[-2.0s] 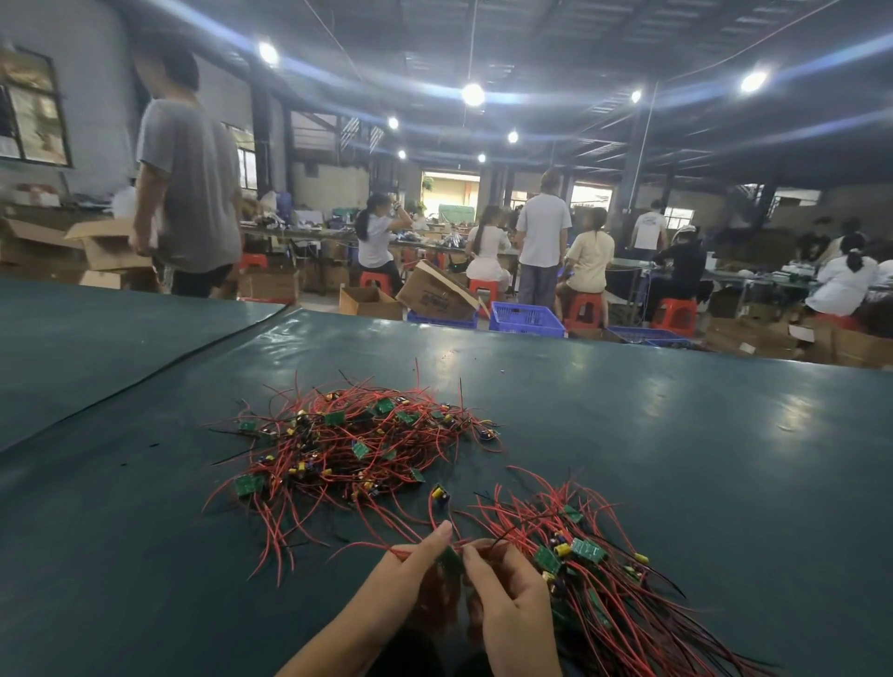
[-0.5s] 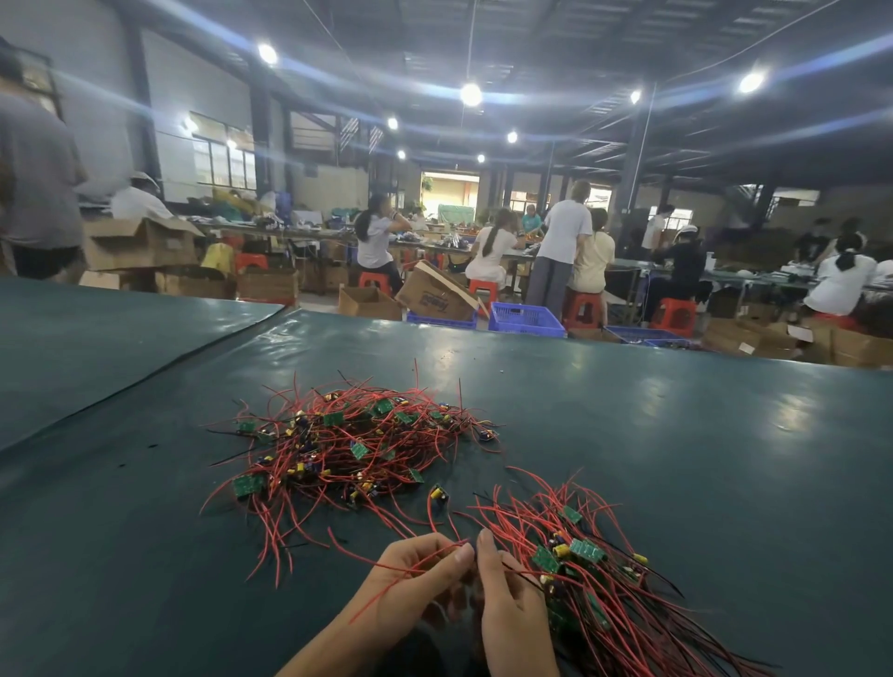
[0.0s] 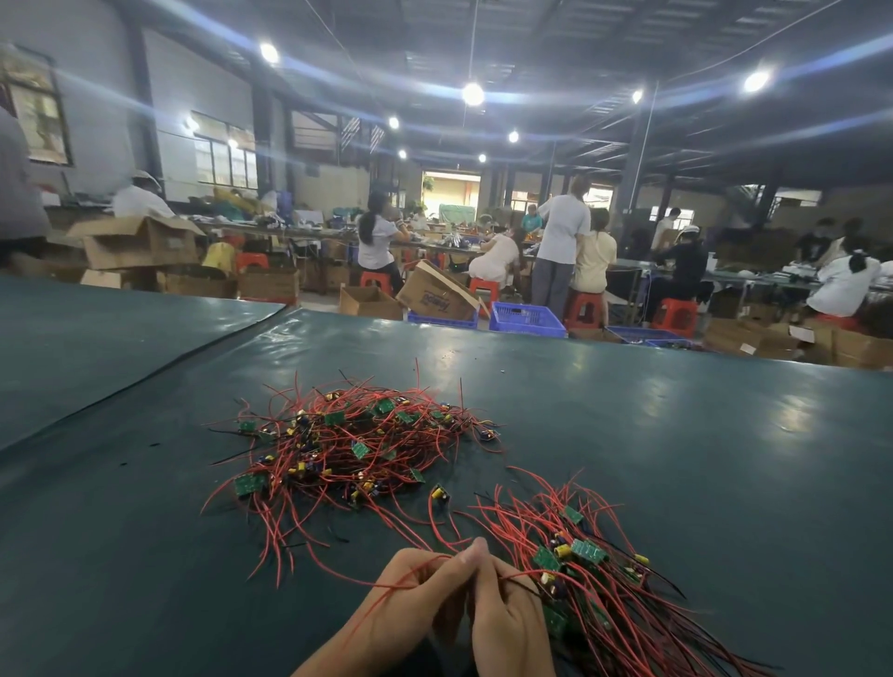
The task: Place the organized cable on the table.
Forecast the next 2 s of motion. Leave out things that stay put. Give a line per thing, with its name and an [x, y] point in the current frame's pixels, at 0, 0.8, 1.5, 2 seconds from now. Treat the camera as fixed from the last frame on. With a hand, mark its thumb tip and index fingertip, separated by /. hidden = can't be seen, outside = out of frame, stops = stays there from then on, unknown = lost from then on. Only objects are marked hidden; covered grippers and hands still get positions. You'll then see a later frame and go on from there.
small circuit board with red and black wires: [463, 565] [437, 549] [453, 564] [417, 533]
left hand: [481, 538]/[497, 591] [453, 514]/[445, 586] [478, 543]/[454, 603] [434, 504]/[443, 565]
right hand: [471, 535]/[449, 579] [520, 518]/[500, 581] [535, 524]/[513, 529] [520, 514]/[496, 537]

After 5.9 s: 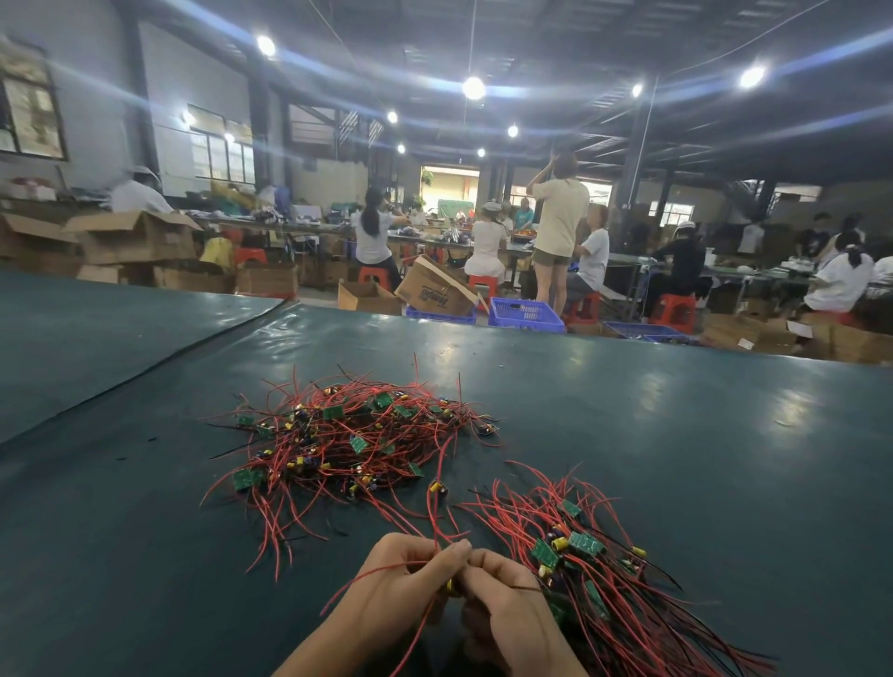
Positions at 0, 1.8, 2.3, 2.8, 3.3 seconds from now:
small circuit board with red and black wires: [452, 582] [435, 547] [449, 542] [441, 540] [454, 550]
left hand: [474, 538]/[458, 590] [448, 516]/[442, 561] [454, 513]/[457, 556] [447, 512]/[447, 566] [459, 525]/[455, 563]
right hand: [454, 573]/[448, 591] [509, 509]/[503, 580] [452, 537]/[436, 545] [536, 512]/[524, 509] [455, 535]/[439, 553]

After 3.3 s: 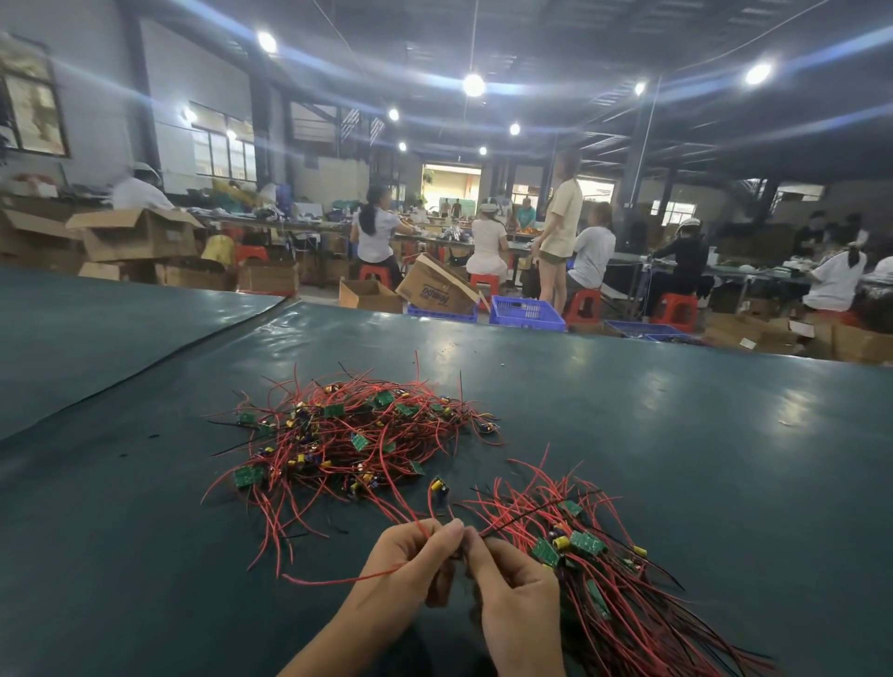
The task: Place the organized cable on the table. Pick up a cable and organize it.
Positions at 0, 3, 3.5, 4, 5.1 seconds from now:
left hand: [462, 523]/[457, 560] [448, 543]/[451, 561] [451, 515]/[461, 523] [448, 528]/[460, 534] [478, 544]/[459, 538]

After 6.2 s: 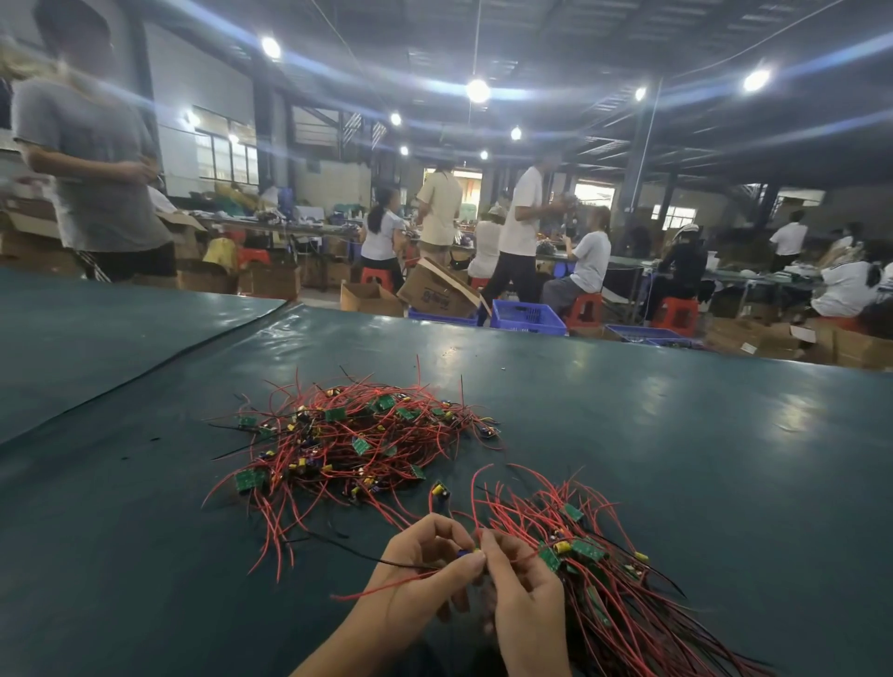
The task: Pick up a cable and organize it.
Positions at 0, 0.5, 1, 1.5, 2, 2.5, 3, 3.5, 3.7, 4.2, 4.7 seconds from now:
small circuit board with red and black wires: [465, 557] [470, 557] [466, 547] [467, 546] [467, 550] [465, 541] [462, 539] [548, 510] [551, 522] [539, 520] [539, 520]
left hand: [483, 556]/[469, 549] [480, 556]/[469, 551] [472, 543]/[458, 546] [466, 548]/[457, 547] [465, 532]/[478, 542] [466, 519]/[472, 571] [441, 503]/[474, 557] [379, 472]/[417, 502] [367, 507]/[362, 487] [265, 508]/[269, 498] [353, 493]/[362, 486]
right hand: [477, 540]/[468, 545] [481, 542]/[471, 553] [467, 545]/[462, 555] [469, 543]/[462, 553] [472, 544]/[464, 548] [481, 534]/[474, 538] [490, 530]/[481, 542] [571, 531]/[556, 535] [556, 531]/[565, 532] [528, 537]/[558, 518] [517, 539]/[529, 517]

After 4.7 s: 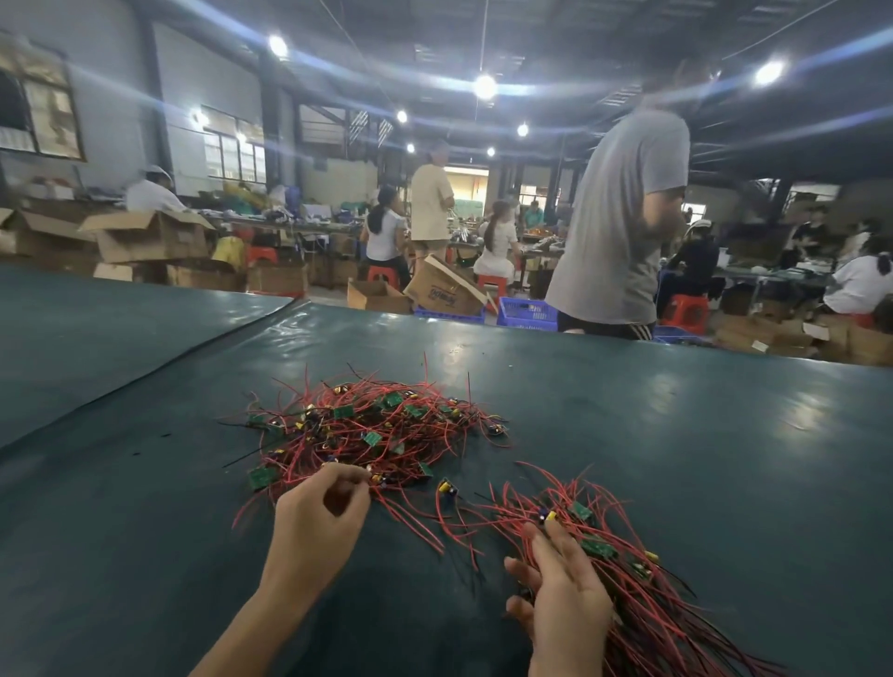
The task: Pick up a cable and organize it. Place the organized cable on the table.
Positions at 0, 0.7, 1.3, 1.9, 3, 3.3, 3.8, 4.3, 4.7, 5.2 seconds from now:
small circuit board with red and black wires: [339, 482] [472, 564] [457, 519] [487, 508] [457, 525] [475, 537] [472, 548] [460, 546] [440, 531] [456, 549]
left hand: [362, 490]/[371, 483] [483, 569]/[491, 573] [436, 515]/[451, 534] [393, 501]/[356, 462] [445, 520]/[464, 504] [467, 539]/[477, 515] [475, 523]/[491, 559] [470, 523]/[465, 574] [448, 509]/[439, 567] [478, 528]/[453, 582]
right hand: [527, 537]/[539, 515] [476, 555]/[468, 560] [472, 563]/[470, 533] [514, 544]/[509, 525] [483, 533]/[452, 562] [493, 530]/[473, 538] [478, 534]/[463, 537] [494, 519]/[481, 517] [555, 510]/[538, 504] [530, 511]/[514, 514]

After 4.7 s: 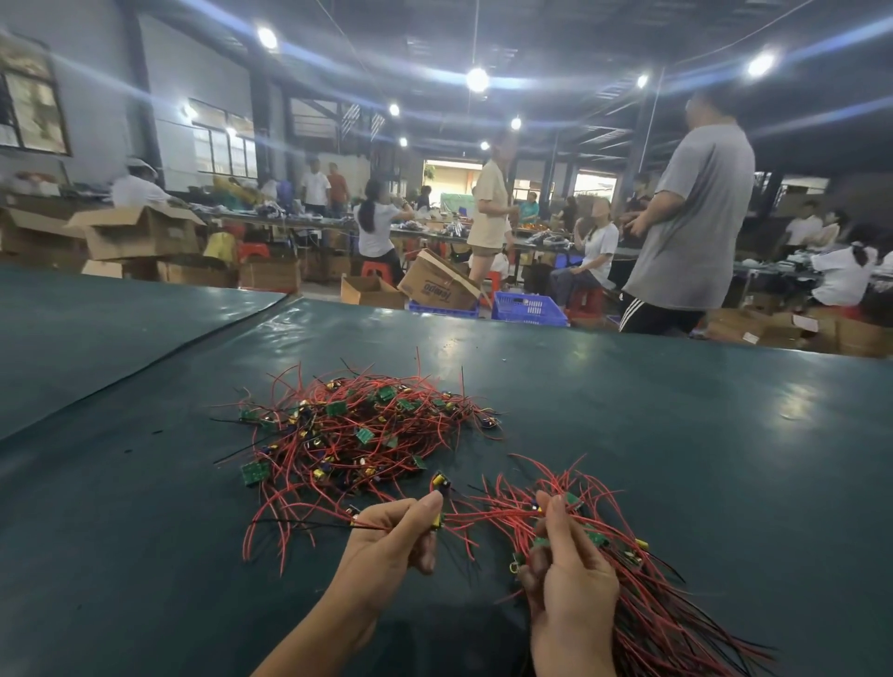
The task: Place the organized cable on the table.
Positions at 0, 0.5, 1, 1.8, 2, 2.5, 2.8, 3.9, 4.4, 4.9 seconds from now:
small circuit board with red and black wires: [433, 521] [449, 539] [414, 489] [451, 563] [463, 538] [438, 526] [429, 517] [466, 547] [548, 516] [546, 512]
small circuit board with red and black wires: [352, 514] [352, 514] [352, 514] [352, 514] [352, 514] [352, 514] [352, 514] [352, 514] [384, 513] [416, 512]
left hand: [440, 500]/[431, 556] [470, 517]/[446, 571] [431, 488]/[429, 514] [468, 528]/[482, 517] [468, 544]/[486, 533] [473, 525]/[448, 575] [458, 518]/[444, 569] [474, 518]/[498, 580] [393, 521]/[398, 483] [389, 507]/[396, 483]
right hand: [546, 499]/[530, 493] [521, 501]/[506, 504] [544, 501]/[522, 500] [456, 525]/[436, 556] [478, 518]/[458, 525] [508, 504]/[488, 507] [560, 490]/[540, 495] [477, 524]/[439, 583] [589, 520]/[531, 510] [525, 508]/[489, 518]

